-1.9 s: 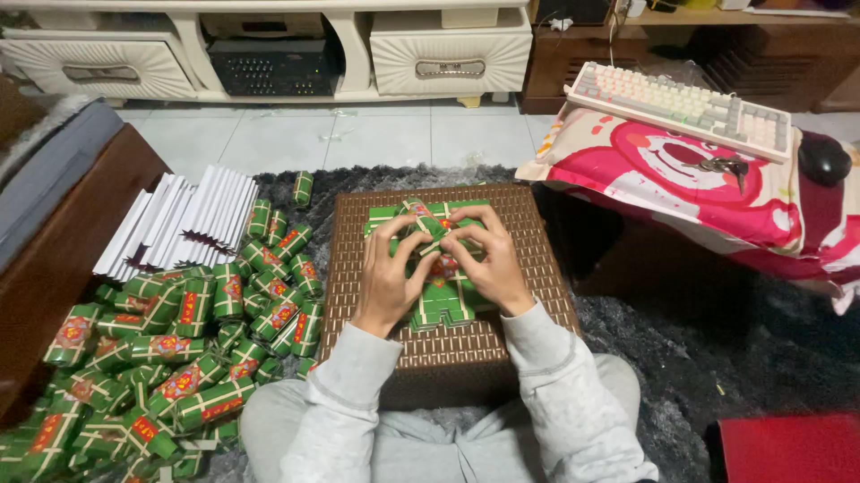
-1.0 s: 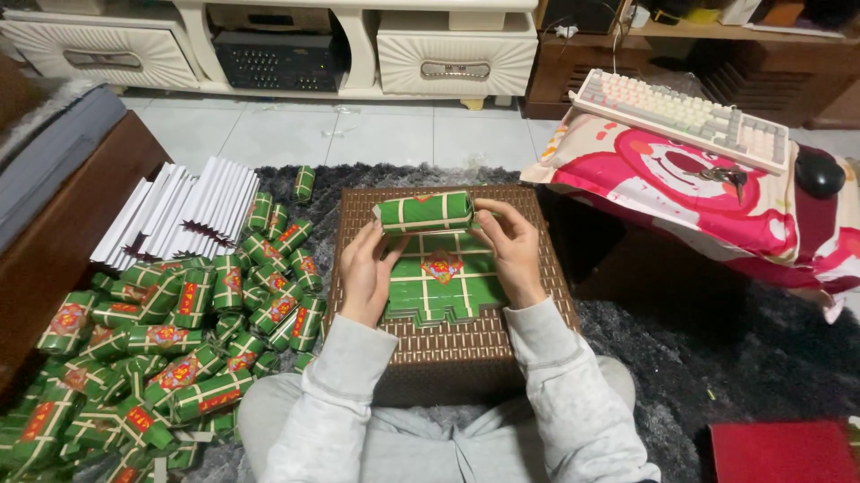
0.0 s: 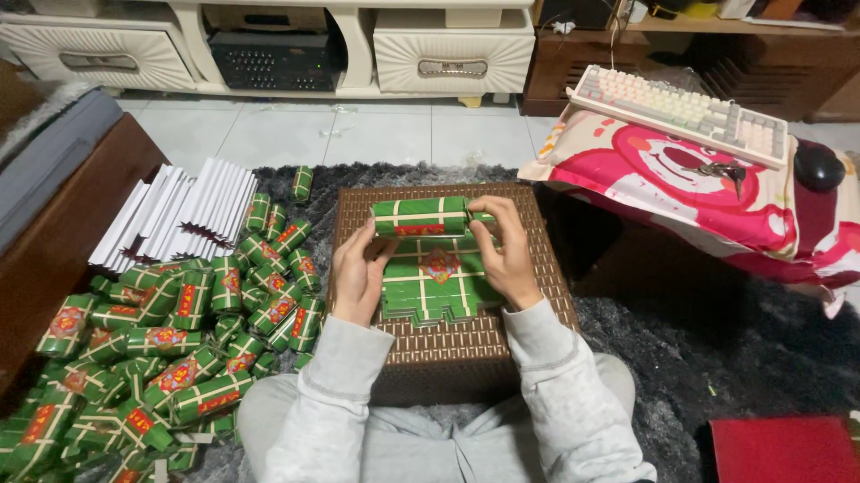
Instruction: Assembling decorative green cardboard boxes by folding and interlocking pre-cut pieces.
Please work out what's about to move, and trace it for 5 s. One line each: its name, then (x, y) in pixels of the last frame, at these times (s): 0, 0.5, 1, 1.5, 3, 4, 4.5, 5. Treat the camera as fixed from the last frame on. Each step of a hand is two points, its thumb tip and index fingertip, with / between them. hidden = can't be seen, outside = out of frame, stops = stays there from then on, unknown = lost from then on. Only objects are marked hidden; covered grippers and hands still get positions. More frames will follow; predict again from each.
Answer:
green cylindrical cardboard box: (421, 217) (217, 303) (196, 420) stops
green pre-cut cardboard sheet: (435, 260) (435, 260) (437, 257) (437, 230) (435, 152) (450, 155) (443, 156) (442, 157)
left hand: (369, 220)/(379, 219) (328, 226)/(355, 212) (403, 247)/(384, 221) (404, 226)/(386, 203) (406, 207)/(402, 202) (409, 208)/(393, 203) (403, 209)/(388, 198) (405, 213)/(406, 209)
right hand: (474, 221)/(470, 206) (478, 228)/(486, 204) (475, 241)/(494, 215) (506, 203)/(517, 191) (481, 205)/(480, 203) stops

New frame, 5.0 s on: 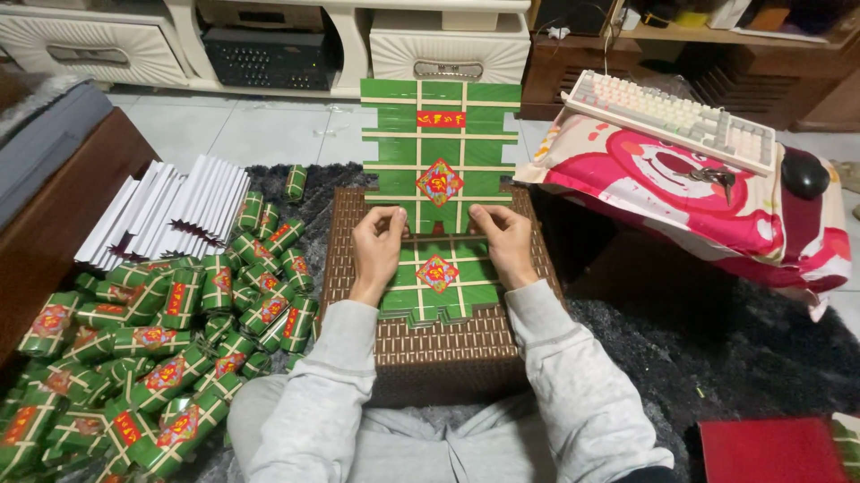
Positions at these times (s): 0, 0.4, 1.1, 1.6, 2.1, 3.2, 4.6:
green pre-cut cardboard sheet: (439, 158) (437, 158) (435, 163) (422, 169) (421, 168) (438, 172) (426, 182)
left hand: (401, 214)/(402, 210) (400, 213)/(387, 200) (406, 217)/(398, 201) (398, 209)/(385, 209) (395, 206)/(365, 222) (409, 214)/(377, 196) (401, 213)/(403, 211)
right hand: (472, 209)/(471, 209) (470, 208)/(472, 206) (476, 207)/(475, 203) (469, 214)/(466, 212) (487, 207)/(472, 211) (467, 211)/(468, 208) (454, 217)/(453, 213)

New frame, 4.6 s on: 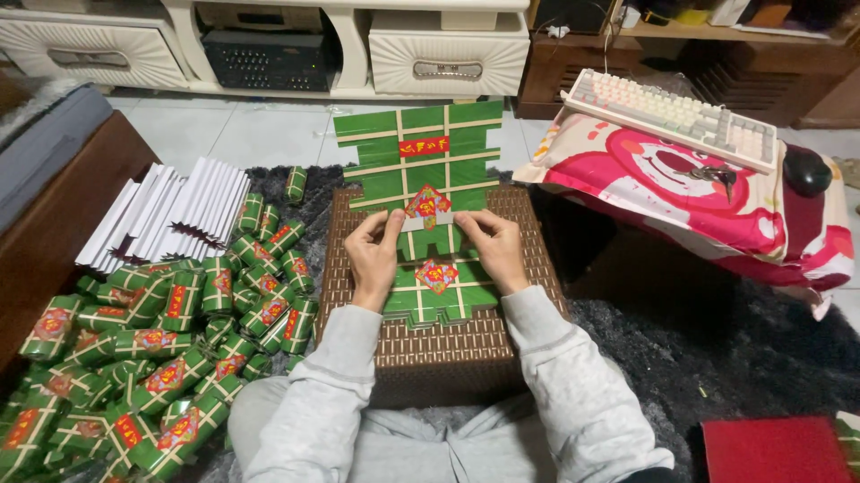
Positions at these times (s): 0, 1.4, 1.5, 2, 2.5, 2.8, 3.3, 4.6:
green pre-cut cardboard sheet: (426, 182) (442, 187) (438, 187) (436, 188) (434, 190) (429, 195) (410, 190) (438, 210)
left hand: (401, 213)/(403, 212) (417, 217)/(412, 213) (414, 217)/(399, 206) (394, 212)/(396, 208) (375, 212)/(383, 204) (398, 216)/(394, 208) (380, 206)/(378, 209) (411, 216)/(405, 216)
right hand: (454, 217)/(453, 214) (475, 208)/(478, 204) (469, 209)/(473, 206) (464, 211)/(470, 208) (465, 211)/(471, 206) (459, 216)/(465, 211) (481, 208)/(464, 202) (464, 212)/(464, 214)

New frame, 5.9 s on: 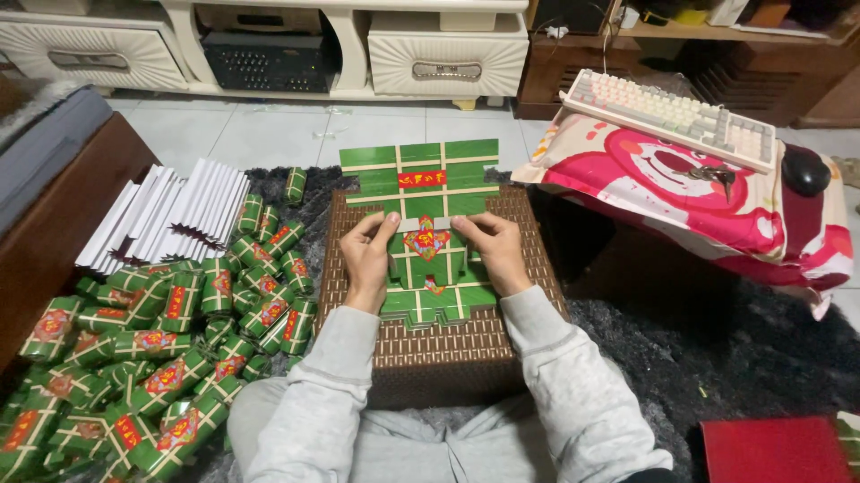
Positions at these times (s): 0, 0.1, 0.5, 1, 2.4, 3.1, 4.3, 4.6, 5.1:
green pre-cut cardboard sheet: (425, 215) (418, 212) (430, 206) (437, 215) (429, 223) (419, 227) (443, 239) (437, 239) (434, 239)
left hand: (398, 215)/(396, 212) (392, 214)/(390, 211) (405, 214)/(403, 210) (413, 218)/(410, 215) (392, 213)/(393, 202) (391, 211)/(373, 216) (406, 216)/(391, 223) (392, 210)/(379, 209) (389, 212)/(365, 196)
right hand: (454, 222)/(459, 218) (460, 212)/(476, 198) (471, 208)/(485, 189) (473, 206)/(471, 205) (462, 211)/(462, 212) (485, 201)/(463, 207) (476, 213)/(476, 217) (466, 209)/(468, 214) (463, 210)/(465, 217)

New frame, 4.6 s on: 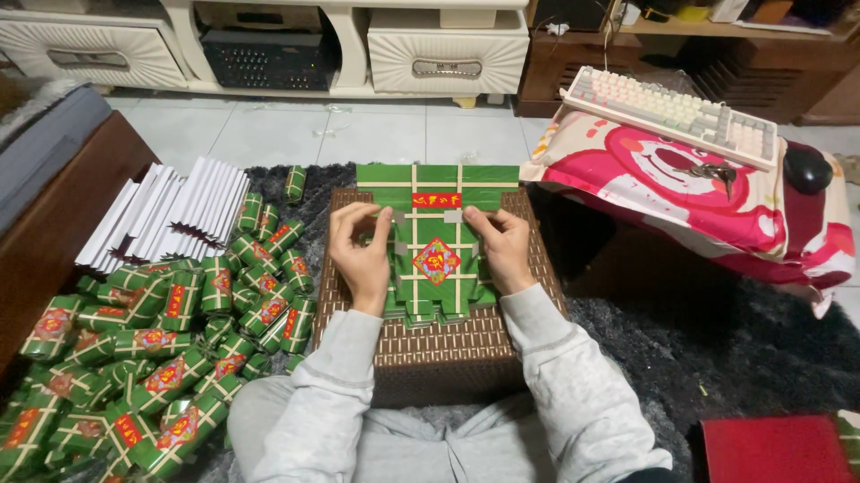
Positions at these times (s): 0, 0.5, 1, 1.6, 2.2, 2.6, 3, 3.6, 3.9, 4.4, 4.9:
green pre-cut cardboard sheet: (435, 237) (432, 238) (430, 240) (428, 244) (437, 246) (434, 242) (439, 246) (447, 252) (446, 254) (442, 252) (434, 247)
left hand: (390, 209)/(377, 207) (388, 211)/(363, 194) (391, 212)/(384, 198) (390, 210)/(392, 205) (412, 220)/(394, 216) (405, 214)/(389, 212) (411, 215)/(394, 217) (424, 225)/(410, 228) (424, 222)/(410, 226) (419, 220)/(406, 219) (406, 215)/(394, 214)
right hand: (465, 208)/(466, 213) (462, 209)/(463, 216) (458, 210)/(460, 215) (452, 215)/(455, 218) (457, 214)/(459, 217) (493, 193)/(475, 209) (504, 194)/(476, 208) (480, 209)/(461, 218) (464, 208)/(460, 214) (461, 207)/(458, 211) (484, 202)/(477, 212)

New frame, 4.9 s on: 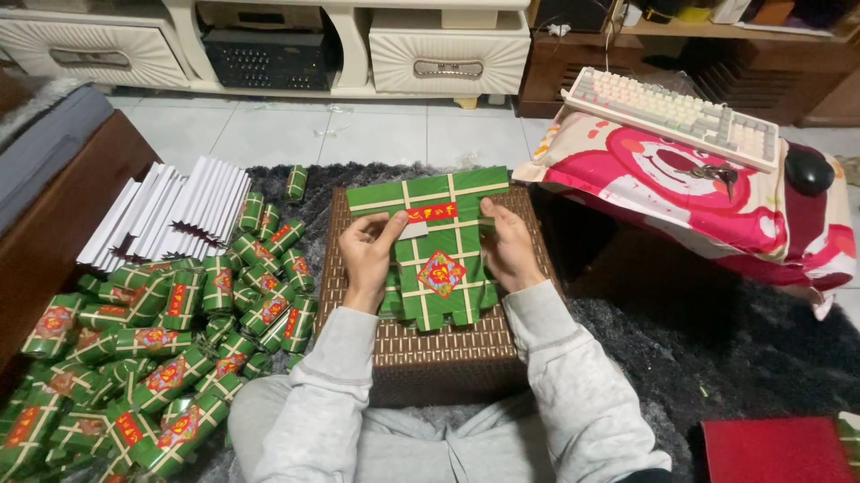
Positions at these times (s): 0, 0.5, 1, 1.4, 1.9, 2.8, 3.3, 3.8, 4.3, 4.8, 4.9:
green pre-cut cardboard sheet: (435, 247) (437, 245) (447, 246) (495, 174) (453, 204) (457, 237) stops
left hand: (407, 215)/(395, 214) (409, 217)/(395, 219) (419, 220)/(408, 216) (378, 212)/(343, 182) (404, 226)/(395, 204) (384, 202)/(392, 213) (397, 200)/(406, 210) (399, 207)/(409, 217) (400, 208)/(409, 220) (407, 207)/(409, 206) (403, 206)/(407, 205)
right hand: (485, 203)/(479, 212) (482, 208)/(473, 209) (478, 206)/(477, 202) (541, 158)/(533, 161) (421, 199)/(421, 196) (402, 214)/(404, 205) (411, 214)/(412, 206) (414, 214)/(417, 207) (415, 217)/(420, 213) (418, 208)/(416, 205) (418, 208)/(416, 205)

